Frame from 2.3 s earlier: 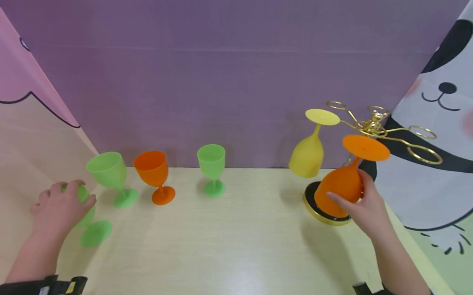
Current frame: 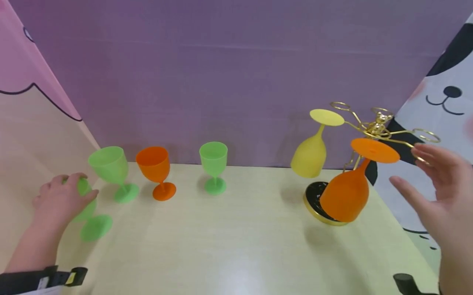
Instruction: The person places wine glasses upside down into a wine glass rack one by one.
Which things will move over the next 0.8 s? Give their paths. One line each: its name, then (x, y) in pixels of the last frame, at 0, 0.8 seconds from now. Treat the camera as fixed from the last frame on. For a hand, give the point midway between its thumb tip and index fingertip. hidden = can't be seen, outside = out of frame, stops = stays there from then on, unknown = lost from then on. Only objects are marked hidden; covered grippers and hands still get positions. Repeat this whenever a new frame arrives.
right hand: (406, 157) (411, 101)

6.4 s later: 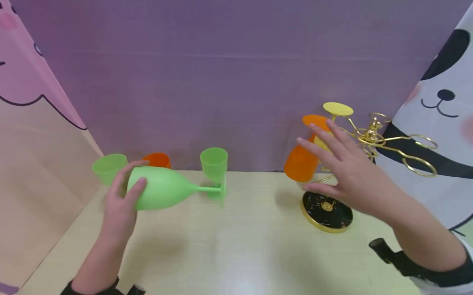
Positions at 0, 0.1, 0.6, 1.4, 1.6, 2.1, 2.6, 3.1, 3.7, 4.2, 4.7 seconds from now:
green plastic wine glass: hidden (174, 190) (194, 199) (209, 203) (218, 208) (235, 221) (237, 224) (237, 224) (240, 221) (258, 203) (283, 186)

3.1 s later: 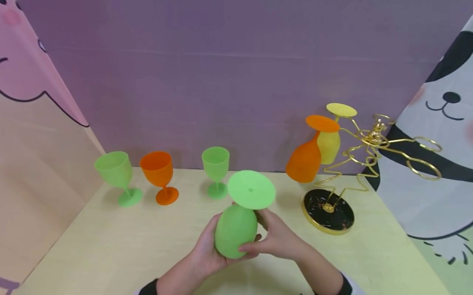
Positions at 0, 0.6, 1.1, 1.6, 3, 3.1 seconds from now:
green plastic wine glass: (239, 224) (241, 221) (260, 203) (285, 187) (331, 173) (332, 173)
left hand: (241, 211) (240, 211) (210, 191) (155, 158) (173, 158) (173, 157)
right hand: (240, 223) (244, 219) (261, 202) (289, 183) (338, 166) (339, 166)

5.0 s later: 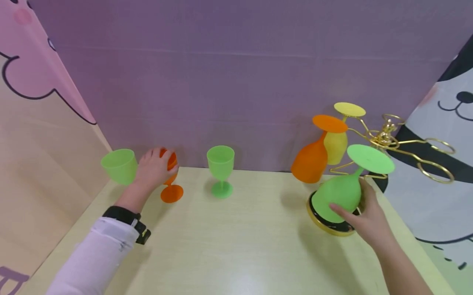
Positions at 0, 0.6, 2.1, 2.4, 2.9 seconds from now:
right hand: (346, 190) (347, 194) (424, 180) (434, 146) (420, 109)

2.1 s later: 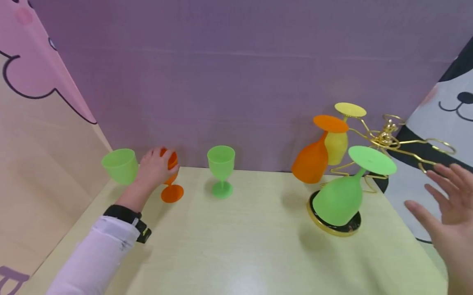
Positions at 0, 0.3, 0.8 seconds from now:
right hand: (425, 180) (436, 147) (421, 109)

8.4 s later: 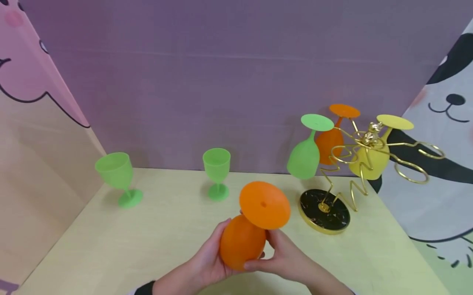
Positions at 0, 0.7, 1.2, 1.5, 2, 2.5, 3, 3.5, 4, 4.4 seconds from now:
orange plastic wine glass: (246, 235) (246, 235) (246, 233) (246, 232) (264, 208) (289, 188) (312, 174) (318, 173) (321, 177) (321, 181)
left hand: (243, 224) (246, 223) (245, 221) (244, 220) (194, 180) (135, 144) (128, 142) (134, 146) (136, 148) unknown
right hand: (244, 237) (245, 239) (245, 238) (245, 235) (265, 207) (291, 185) (313, 169) (321, 167) (324, 170) (323, 176)

